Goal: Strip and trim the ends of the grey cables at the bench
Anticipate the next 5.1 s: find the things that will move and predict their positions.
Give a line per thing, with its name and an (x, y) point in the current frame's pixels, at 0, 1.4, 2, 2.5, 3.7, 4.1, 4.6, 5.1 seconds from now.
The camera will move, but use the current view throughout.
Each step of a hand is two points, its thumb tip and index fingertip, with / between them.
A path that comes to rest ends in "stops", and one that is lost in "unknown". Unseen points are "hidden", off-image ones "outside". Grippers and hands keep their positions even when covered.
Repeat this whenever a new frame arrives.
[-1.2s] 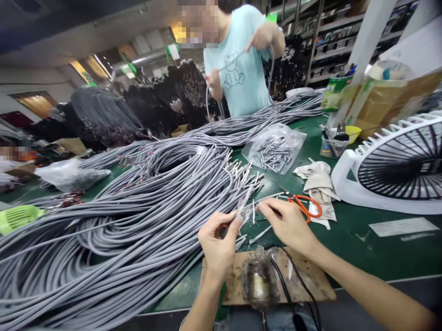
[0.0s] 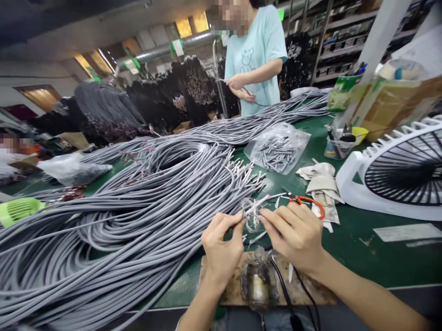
grey cable: (249, 212) (259, 220) (260, 235) (251, 226) (246, 216) (255, 221) (250, 234) (249, 231)
thin black pick tool: hidden hidden hidden (274, 213) hidden (315, 196) hidden hidden
left hand: (241, 221)/(245, 218) (251, 228)/(260, 234) (256, 242)/(258, 263) (253, 234)/(249, 230) (248, 218)/(250, 220) (254, 219)/(259, 231) (245, 213)/(256, 221) (244, 217)/(250, 222)
right hand: (263, 218)/(262, 215) (267, 208)/(266, 217) (323, 170)/(322, 185) (252, 221)/(257, 222) unknown

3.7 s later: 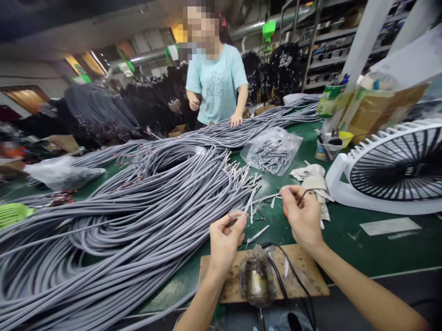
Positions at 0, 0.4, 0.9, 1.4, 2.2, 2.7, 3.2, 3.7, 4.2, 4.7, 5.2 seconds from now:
grey cable: (244, 214) (253, 218) (248, 231) (247, 228) (250, 220) (253, 220) (255, 219) (255, 219) (241, 216) (249, 215) (244, 217)
left hand: (247, 215)/(248, 217) (252, 216)/(257, 228) (244, 211)/(254, 219) (243, 214)/(248, 220) (249, 223)/(249, 217) (251, 227)/(253, 219) (250, 227)/(255, 224) (251, 230)/(257, 225) (240, 218)/(243, 209) (249, 223)/(240, 211) (243, 218)/(246, 217)

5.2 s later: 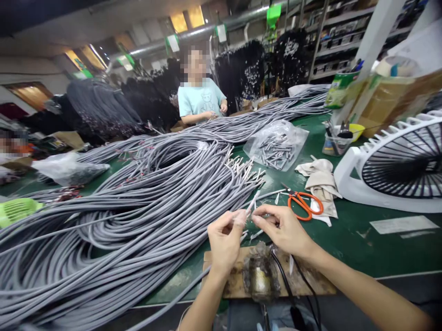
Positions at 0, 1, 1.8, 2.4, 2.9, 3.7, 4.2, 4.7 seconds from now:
grey cable: (247, 214) (245, 217) (278, 190) (272, 195) (271, 196) (269, 208) (263, 202) (256, 200)
thin black pick tool: hidden (275, 195) (325, 185) (306, 188) (313, 190) (303, 197) (298, 202) hidden
left hand: (245, 216)/(249, 215) (236, 221)/(246, 225) (221, 249)/(219, 242) (228, 190)/(227, 188) (277, 205)/(271, 188) (265, 210)/(273, 208) (256, 205)/(265, 202) (255, 204)/(261, 205)
right hand: (253, 218)/(251, 221) (255, 191)/(255, 200) (292, 174)/(286, 182) (280, 179)/(277, 188) (281, 180)/(274, 195) (270, 195)/(282, 212) (268, 196)/(277, 219) (272, 195)/(270, 202)

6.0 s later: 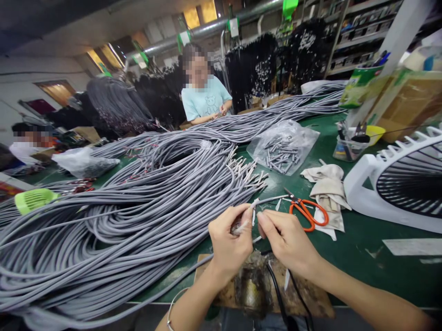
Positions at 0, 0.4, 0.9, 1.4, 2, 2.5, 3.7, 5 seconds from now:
grey cable: (249, 211) (261, 218) (245, 210) (246, 211) (250, 210) (259, 209) (244, 203) (237, 201)
white strip of cable wrapping: hidden hidden hidden hidden hidden hidden (247, 192) (243, 213)
left hand: (250, 216)/(253, 209) (258, 220)/(262, 216) (247, 212)/(252, 211) (247, 213)/(252, 212) (252, 216)/(256, 210) (256, 219)/(263, 209) (241, 203)/(251, 213) (239, 199)/(242, 197)
right hand: (260, 214)/(269, 238) (271, 200)/(278, 223) (254, 212)/(267, 238) (255, 215)/(268, 240) (258, 210)/(268, 235) (262, 199)/(278, 221) (265, 203)/(267, 208) (241, 231)/(258, 246)

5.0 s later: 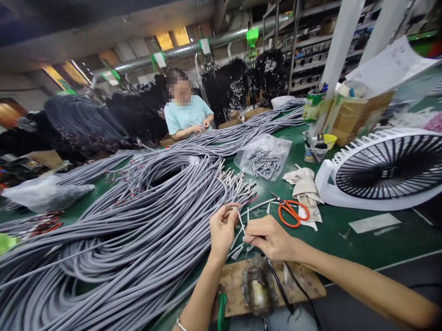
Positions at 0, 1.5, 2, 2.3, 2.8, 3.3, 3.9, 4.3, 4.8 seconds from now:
grey cable: (235, 211) (214, 211) (223, 216) (231, 216) (241, 215) (236, 214) (233, 216) (240, 215) (242, 215)
orange-handled scissors: (289, 210) (254, 213) (253, 215) (262, 225) (261, 206) (263, 206) (267, 212) (263, 201) (270, 205)
white strip of cable wrapping: (241, 222) hidden hidden (262, 214) (271, 202) (277, 207) (282, 214) (279, 206) (285, 209)
left hand: (236, 209)/(238, 207) (222, 209)/(228, 209) (232, 211)/(239, 215) (237, 213)/(239, 214) (247, 216)/(242, 213) (239, 209)/(247, 213) (244, 210)/(247, 215) (252, 213)/(253, 221) (245, 211)/(247, 218)
right hand: (243, 237)/(258, 248) (249, 208)/(254, 205) (252, 210)/(255, 209) (251, 209)/(260, 219) (247, 211)/(259, 208) (247, 211)/(260, 207) (252, 213)/(265, 213) (253, 210)/(264, 207) (255, 207)/(268, 209)

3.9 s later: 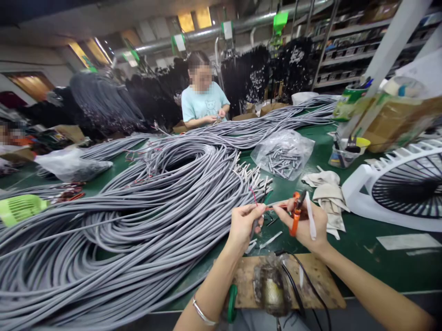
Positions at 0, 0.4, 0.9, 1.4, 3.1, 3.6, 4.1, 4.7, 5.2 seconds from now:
grey cable: (261, 211) (270, 210) (270, 210) (259, 204) outside hidden hidden hidden hidden
grey cable: hidden hidden hidden hidden hidden (127, 260) outside (273, 212) (278, 209)
orange-handled scissors: (297, 211) (293, 200) (301, 205) (290, 215) (312, 205) stops
white strip of cable wrapping: (311, 216) (308, 207) (314, 211) (317, 212) (351, 243) stops
left hand: (267, 205)/(268, 210) (276, 210)/(274, 218) (268, 206)/(267, 214) (256, 212)/(258, 214) outside (129, 254)/(133, 254) outside (265, 217)/(270, 211) (271, 217)/(279, 214)
right hand: (274, 210)/(289, 211) (277, 206)/(287, 205) (279, 204)/(293, 209) (273, 215)/(286, 216) (284, 213)/(283, 217) (276, 211)/(276, 216) (269, 227)/(268, 230) (276, 210)/(269, 215) (282, 201)/(279, 202)

